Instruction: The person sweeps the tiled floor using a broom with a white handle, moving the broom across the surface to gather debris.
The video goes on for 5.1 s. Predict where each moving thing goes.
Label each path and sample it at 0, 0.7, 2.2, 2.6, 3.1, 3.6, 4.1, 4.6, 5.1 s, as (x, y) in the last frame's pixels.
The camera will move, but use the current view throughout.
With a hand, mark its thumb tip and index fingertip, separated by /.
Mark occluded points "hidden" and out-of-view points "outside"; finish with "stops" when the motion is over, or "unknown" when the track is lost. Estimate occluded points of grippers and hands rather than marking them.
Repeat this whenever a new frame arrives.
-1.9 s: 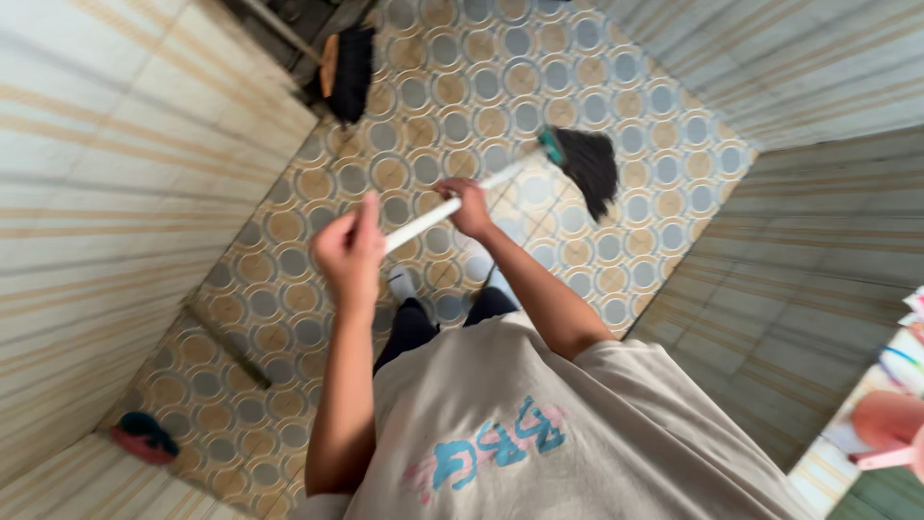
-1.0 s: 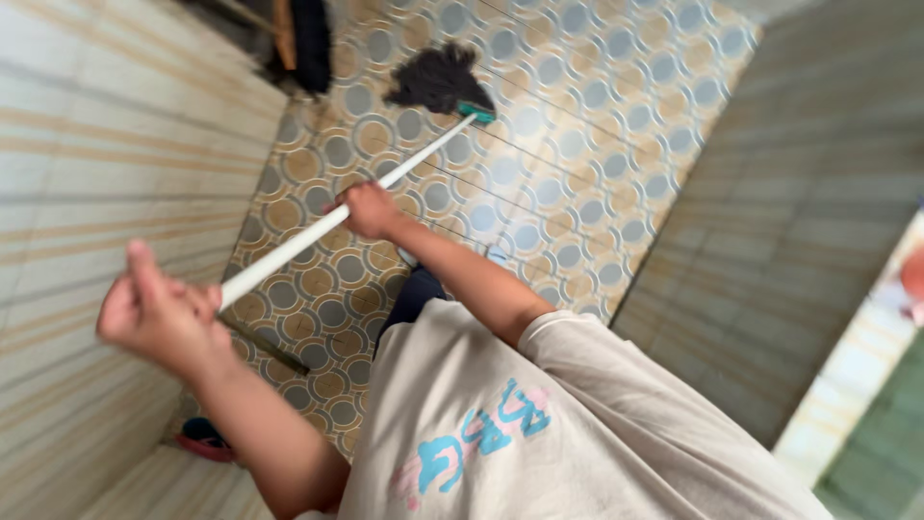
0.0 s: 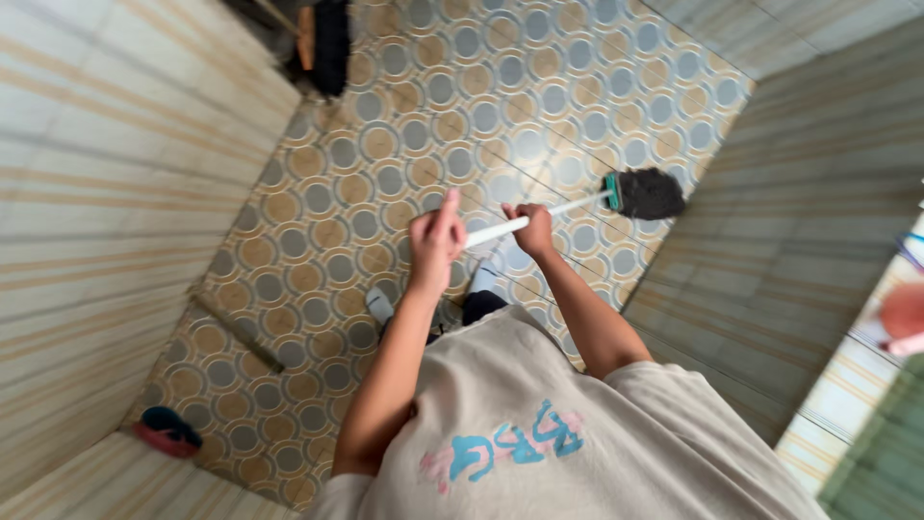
white-handled mop with dark strings: (557, 209) (186, 306) (504, 305) (206, 340) (169, 355) (455, 380) (518, 405) (231, 408) (97, 428)
left hand: (449, 199)/(455, 238) outside (348, 335)/(397, 371) outside outside (278, 410)/(299, 427) (407, 425)/(415, 456) outside outside
right hand: (503, 207)/(515, 221) (181, 358)/(209, 349) (463, 286)/(478, 294) (200, 358)/(227, 357) (135, 411)/(162, 400) (422, 367)/(413, 354) (484, 366)/(491, 376) (231, 385)/(246, 385) (87, 454)/(113, 440)

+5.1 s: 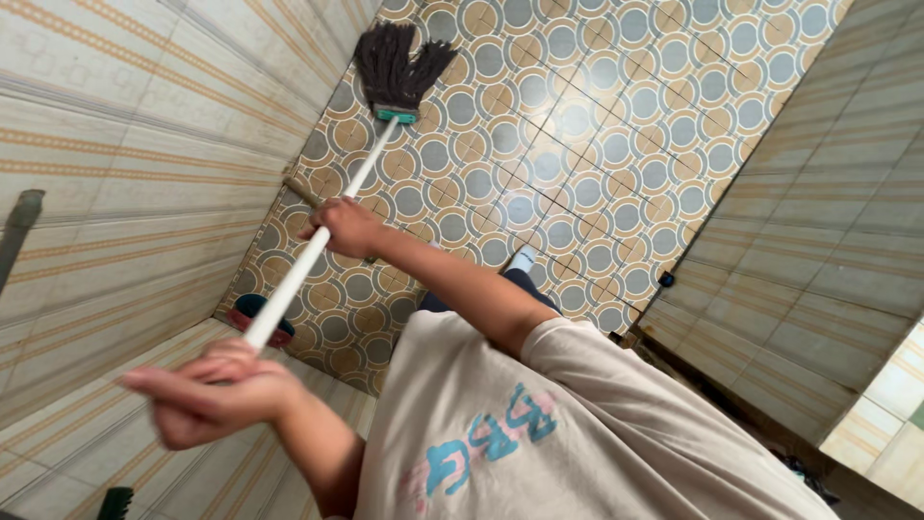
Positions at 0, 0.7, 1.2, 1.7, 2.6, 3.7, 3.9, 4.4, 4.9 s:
white-handled mop with dark strings: (357, 183) (681, 233) (694, 234) (404, 228) (551, 293) (672, 208) (662, 134) (713, 71) (809, 4)
left hand: (133, 382)/(219, 391) (602, 202)/(605, 226) (629, 205)/(622, 248) (239, 371)/(294, 405) (407, 346)/(411, 381) (626, 172)/(597, 214) (651, 100)/(610, 144) outside outside
right hand: (305, 244)/(320, 239) (621, 223)/(623, 231) (626, 218)/(630, 239) (352, 246)/(373, 257) (479, 287)/(473, 279) (607, 193)/(606, 213) (596, 136)/(592, 158) (623, 82)/(618, 105) (692, 11)/(683, 44)

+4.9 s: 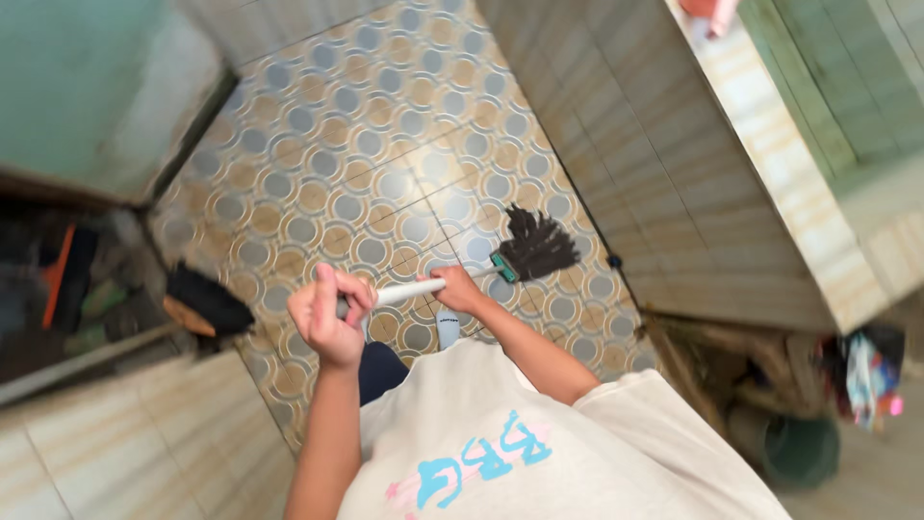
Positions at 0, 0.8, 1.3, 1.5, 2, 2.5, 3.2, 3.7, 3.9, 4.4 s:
white-handled mop with dark strings: (472, 274) (431, 401) (458, 406) (473, 332) (417, 249) (509, 424) outside (502, 478) (459, 390) (456, 401)
left hand: (314, 271)/(360, 306) (509, 289)/(474, 305) (498, 299)/(455, 317) (407, 209)/(378, 243) (182, 87)/(187, 154) (456, 285)/(430, 317) outside (435, 434)/(407, 457) (312, 327)/(298, 363) (318, 257)/(299, 300)
right hand: (418, 279)/(438, 289) (429, 363)/(438, 359) (458, 360)/(445, 366) (439, 298)/(444, 294) (359, 213)/(361, 221) (470, 366)/(475, 354) outside (457, 401)/(462, 401) (407, 321)/(406, 331) (406, 344)/(409, 337)

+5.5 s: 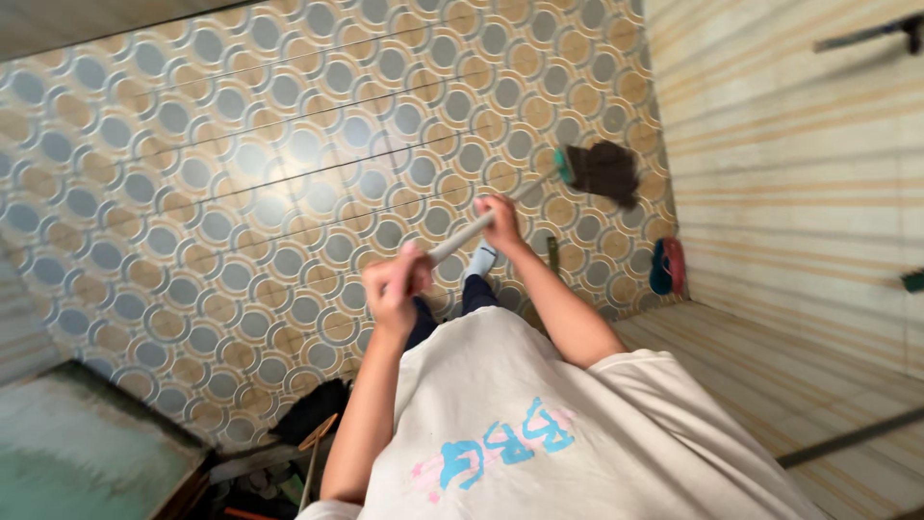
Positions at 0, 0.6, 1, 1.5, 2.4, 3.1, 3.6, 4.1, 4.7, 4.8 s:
white-handled mop with dark strings: (517, 195) (237, 287) (335, 246) (624, 190) (374, 208) (296, 266) (564, 135) (604, 118) (323, 133) (258, 164)
left hand: (405, 248)/(424, 286) outside (57, 455)/(140, 465) (567, 215)/(555, 243) (253, 367)/(290, 375) outside (493, 176)/(487, 208) (532, 145)/(523, 185) (143, 257)/(188, 279) (58, 336)/(126, 367)
right hand: (477, 201)/(483, 209) (228, 339)/(250, 329) (309, 294)/(305, 286) (575, 197)/(584, 200) (351, 243)/(349, 245) (288, 329)/(285, 323) (529, 165)/(524, 157) (558, 140)/(572, 146) (312, 187)/(313, 187) (265, 231)/(271, 229)

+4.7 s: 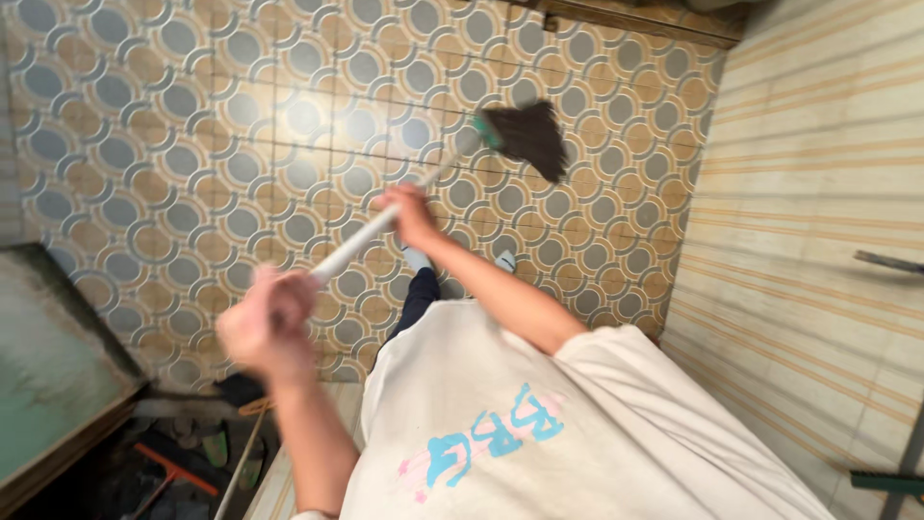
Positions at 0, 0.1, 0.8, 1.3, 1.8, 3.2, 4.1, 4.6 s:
white-handled mop with dark strings: (430, 181) (362, 189) (428, 177) (707, 162) (635, 123) (642, 86) (552, 78) (315, 191)
left hand: (259, 278)/(290, 310) (162, 340)/(211, 385) (201, 291)/(242, 334) (659, 192)/(629, 211) (554, 142)/(546, 183) (541, 117)/(545, 144) (473, 146)/(491, 181) (270, 369)/(332, 375)
right hand: (381, 203)/(381, 204) (323, 230)/(329, 230) (379, 224)/(377, 217) (645, 174)/(651, 173) (574, 135)/(577, 139) (584, 119)/(587, 118) (488, 120)/(494, 124) (310, 260)/(331, 248)

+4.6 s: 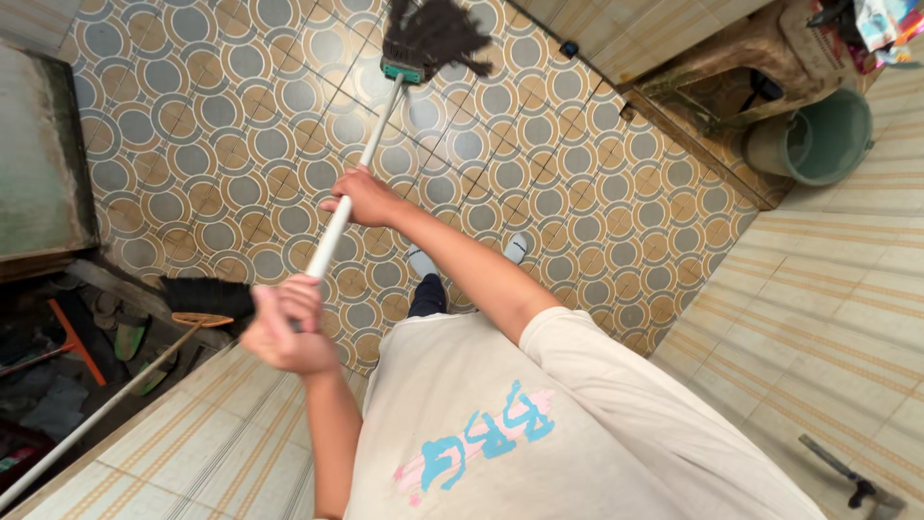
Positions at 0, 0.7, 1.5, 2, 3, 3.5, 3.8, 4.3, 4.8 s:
white-handled mop with dark strings: (368, 153) (570, 232) (577, 248) (309, 187) (710, 237) (696, 230) (614, 163) (341, 92) (382, 108)
left hand: (253, 291)/(305, 325) (451, 156)/(448, 202) (488, 187)/(479, 225) (156, 335)/(236, 372) (650, 208)/(640, 243) (627, 193)/(616, 233) (524, 140)/(526, 188) (292, 211)/(347, 242) (187, 110)/(242, 182)
right hand: (325, 210)/(349, 209) (505, 225)/(498, 208) (520, 233)/(516, 218) (262, 238)/(279, 239) (651, 232)/(652, 226) (634, 222)/(642, 227) (552, 161)/(557, 173) (330, 155)/(350, 152) (343, 136)/(358, 145)

